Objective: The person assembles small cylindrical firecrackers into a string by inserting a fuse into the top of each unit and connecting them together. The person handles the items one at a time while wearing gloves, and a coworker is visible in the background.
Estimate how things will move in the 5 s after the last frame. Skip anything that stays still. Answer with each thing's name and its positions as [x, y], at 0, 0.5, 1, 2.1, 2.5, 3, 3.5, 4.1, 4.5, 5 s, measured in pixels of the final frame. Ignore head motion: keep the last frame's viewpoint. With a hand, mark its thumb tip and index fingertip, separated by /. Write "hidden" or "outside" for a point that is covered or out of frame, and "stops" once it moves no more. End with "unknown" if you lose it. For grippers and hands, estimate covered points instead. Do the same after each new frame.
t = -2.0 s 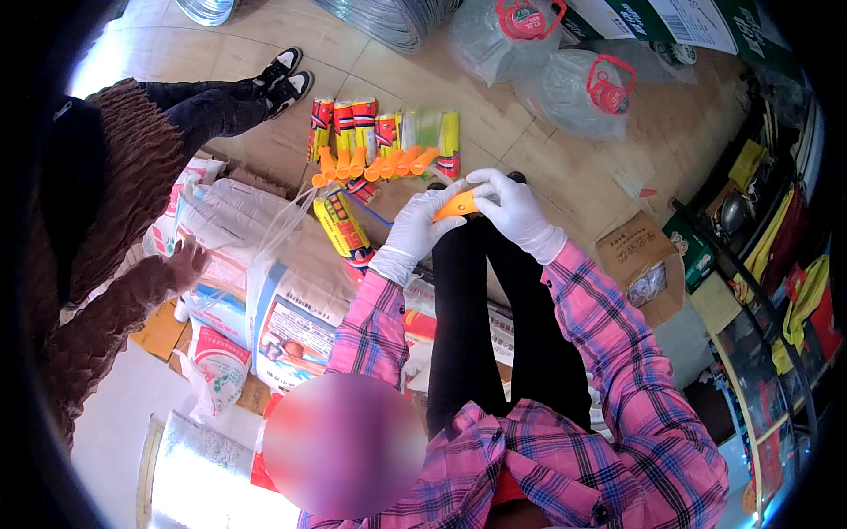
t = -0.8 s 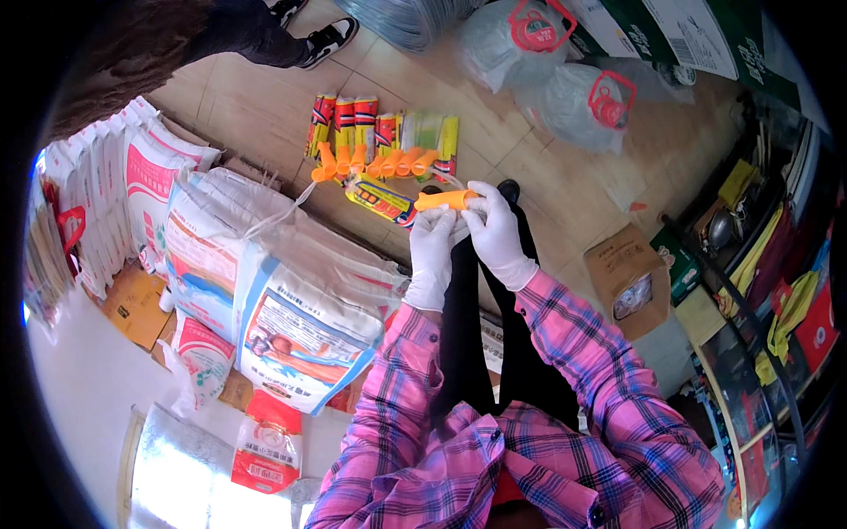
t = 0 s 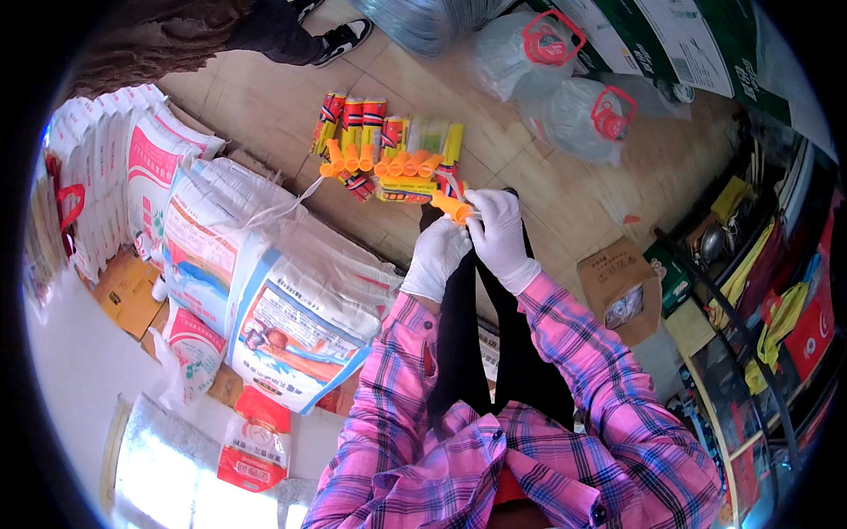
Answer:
bunch of paint rollers on a white string: [386, 148] [384, 148] [381, 150] [382, 150] [384, 142] [387, 158] [401, 165] [435, 143] [451, 148] [458, 159]
small yellow paint roller with orange handle: [437, 200] [468, 202] [442, 243] [460, 184] [461, 147] [473, 164] hidden hidden hidden hidden
left hand: [455, 220]/[460, 206] [458, 268]/[467, 256] [457, 308]/[466, 297] [471, 361]/[473, 367] [482, 350]/[482, 354] [463, 287]/[461, 270] [437, 234]/[428, 235] [441, 214]/[439, 220] [420, 254]/[413, 254] [439, 257]/[428, 263]
right hand: [468, 221]/[468, 195] [461, 271]/[441, 249] [461, 285]/[434, 264] [431, 203]/[428, 159] [441, 183]/[441, 139] [479, 277]/[474, 273] [549, 261]/[546, 232] unknown

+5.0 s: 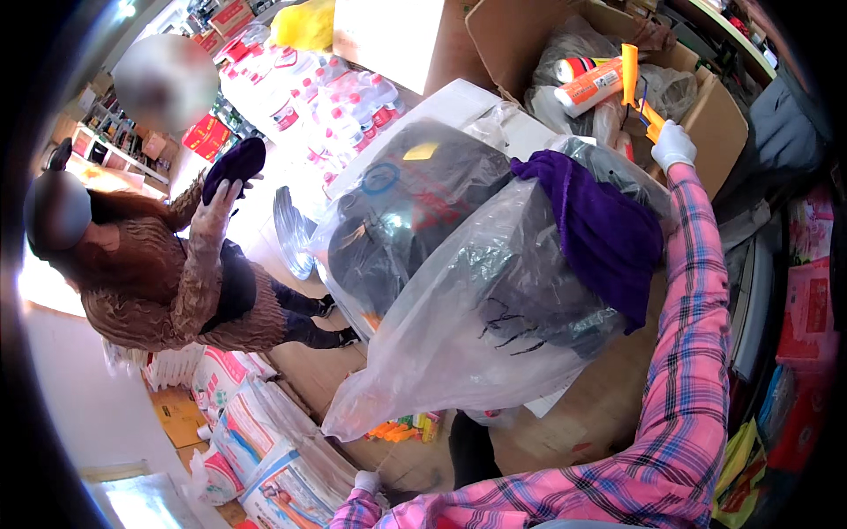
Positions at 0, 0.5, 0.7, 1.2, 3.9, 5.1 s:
bunch of paint rollers on a white string: [401, 428] [382, 418] [374, 426] [385, 423] [364, 410] [348, 442]
small white and red paint roller with orange handle: [629, 82] [629, 82] [629, 82] [629, 82] [664, 72] outside
large white and orange paint roller: [638, 108] [673, 41] outside [500, 161] [432, 143] [432, 143]
large yellow paint roller with orange handle: [651, 131] [689, 84] [674, 44] [538, 198] [474, 180] hidden
left hand: [382, 476]/[378, 478] [395, 469]/[392, 469] [400, 453]/[400, 463] [406, 442]/[408, 445] [404, 458]/[406, 463] [390, 454]/[394, 454]
right hand: [666, 145]/[675, 133] [687, 95]/[700, 83] [667, 61]/[679, 42] [540, 237]/[569, 185] [661, 54]/[663, 49] outside/[246, 497]

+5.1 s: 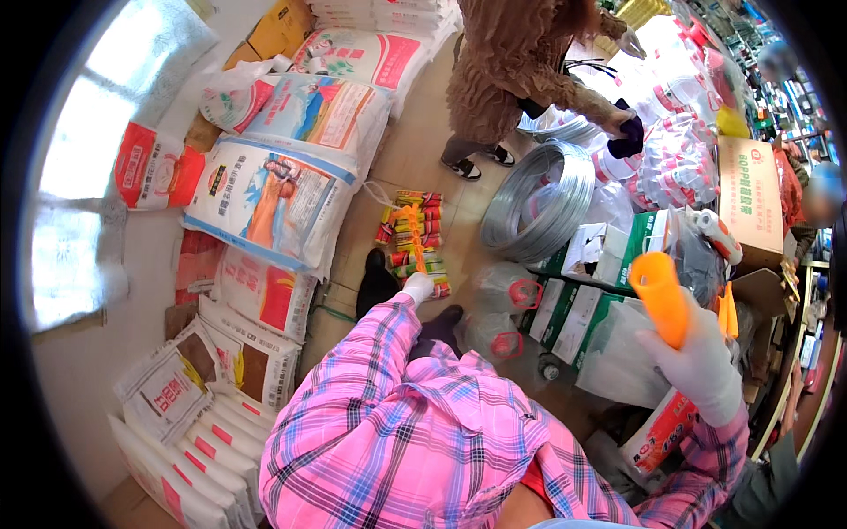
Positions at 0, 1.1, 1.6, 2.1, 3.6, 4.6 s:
bunch of paint rollers on a white string: [416, 238] [421, 231] [420, 225] [424, 212] [462, 218] [475, 228]
small white and red paint roller with orange handle: [682, 350] [427, 304] [417, 288] [433, 308] [488, 279] [489, 290]
left hand: [431, 286]/[427, 289] [376, 198]/[374, 213] [382, 183]/[385, 185] [375, 154]/[380, 157] [438, 235]/[437, 236] [438, 263]/[450, 231]
right hand: [639, 337]/[654, 296] [407, 308]/[413, 293] [399, 292]/[410, 272] [413, 312]/[414, 311] [486, 269]/[491, 264] [479, 284]/[482, 276]

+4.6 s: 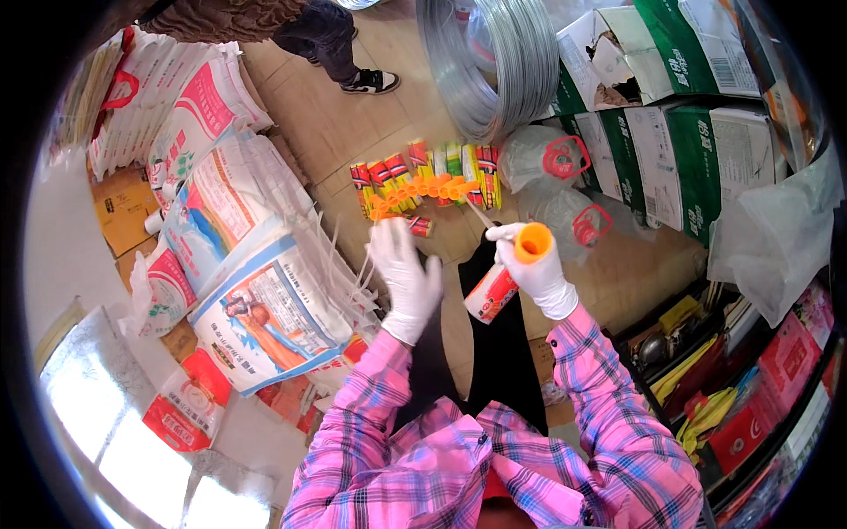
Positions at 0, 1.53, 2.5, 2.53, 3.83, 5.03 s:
bunch of paint rollers on a white string: [423, 183] [446, 187] [440, 182] [439, 182] [440, 182] [452, 178]
small white and red paint roller with orange handle: [516, 264] [518, 250] [420, 247] [417, 248] [426, 240] [439, 230]
left hand: [430, 259]/[401, 221] [491, 244]/[487, 233] [431, 255]/[415, 221] [430, 255]/[415, 222] [451, 234]/[445, 230] [446, 237]/[443, 223]
right hand: [499, 247]/[493, 234] [499, 240]/[493, 234] [495, 196]/[483, 190] [496, 193]/[483, 187] [461, 240]/[461, 231] [471, 232]/[473, 229]

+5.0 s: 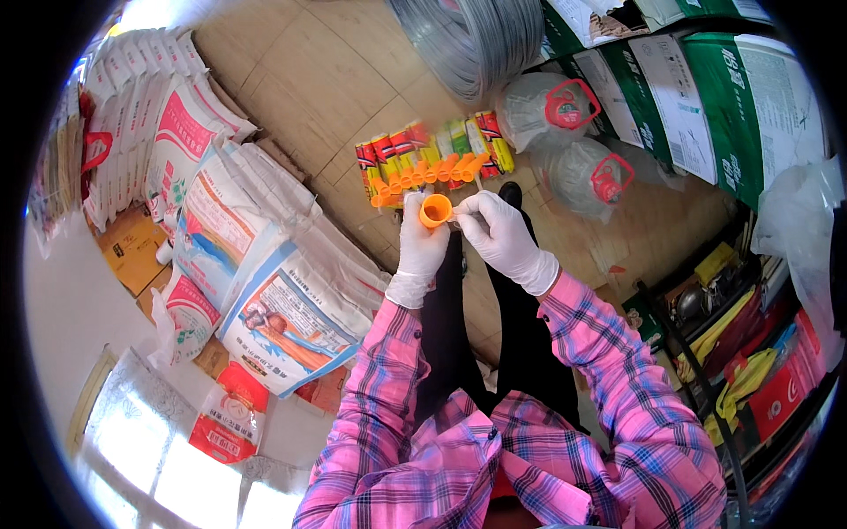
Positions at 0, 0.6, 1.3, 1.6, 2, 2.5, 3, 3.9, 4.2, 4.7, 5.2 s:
bunch of paint rollers on a white string: [431, 156] [429, 154] [426, 156] [424, 161] [423, 161] [424, 162] [426, 161] [426, 163] [426, 161] [423, 161] [405, 165]
small white and red paint roller with orange handle: [433, 214] [431, 219] [445, 219] [452, 221] [427, 227] [432, 228] [442, 225] [435, 223] [431, 224] [435, 219] [467, 185]
left hand: [442, 220]/[436, 206] [452, 215]/[441, 204] [462, 220]/[455, 208] [465, 225]/[460, 210] [460, 228]/[459, 213] [463, 229]/[462, 214] [467, 225]/[468, 210] [468, 221]/[464, 208] [468, 222]/[468, 207] [474, 218]/[474, 203] [492, 223]/[486, 196]
right hand: [464, 215]/[466, 210] [469, 217]/[467, 214] [488, 219]/[481, 206] [492, 224]/[481, 211] [496, 235]/[497, 222] [492, 239]/[492, 228] [501, 235]/[501, 228] [510, 212]/[506, 207] [507, 213]/[511, 208] [510, 217]/[498, 210] [503, 212]/[505, 203]

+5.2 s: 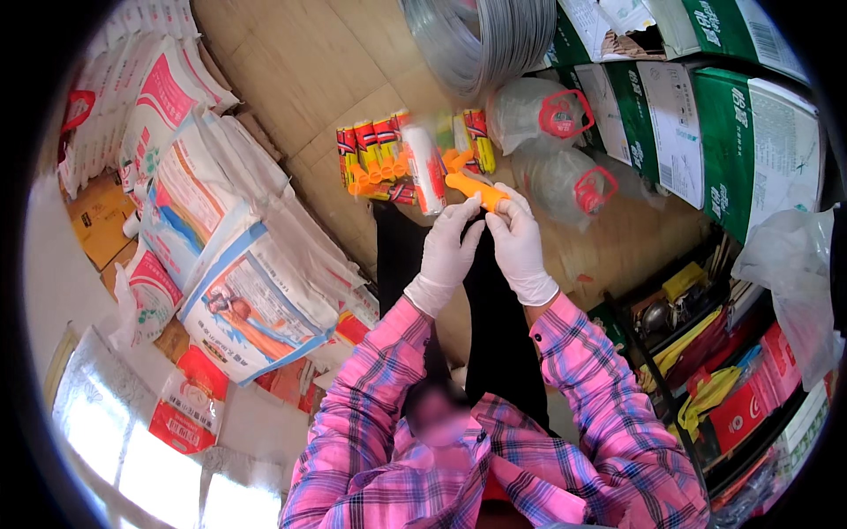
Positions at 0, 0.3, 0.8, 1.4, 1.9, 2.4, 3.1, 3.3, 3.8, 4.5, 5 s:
bunch of paint rollers on a white string: [394, 155] [387, 155] [394, 169] [413, 168] [417, 166] [421, 157] [406, 165] [398, 185] [414, 168] [444, 169] [395, 173]
small white and red paint roller with orange handle: [457, 183] [449, 190] [449, 205] [448, 221] [435, 211] [448, 205] [444, 291] [434, 236] [449, 204] [478, 209] [444, 206]
left hand: [479, 224]/[475, 195] [478, 215]/[476, 201] [460, 228]/[456, 227] [441, 262]/[443, 256] [411, 249]/[417, 252] [438, 268]/[439, 274] [324, 290]/[326, 295] [347, 240]/[347, 242] [405, 170]/[411, 175] [442, 187]/[434, 182] [416, 196]/[419, 190]
right hand: [491, 214]/[493, 205] [490, 215]/[492, 205] [471, 228]/[465, 205] [473, 228]/[478, 207] [457, 227]/[452, 203] [464, 187]/[459, 168] [408, 174]/[405, 153] [425, 195]/[428, 161] unknown

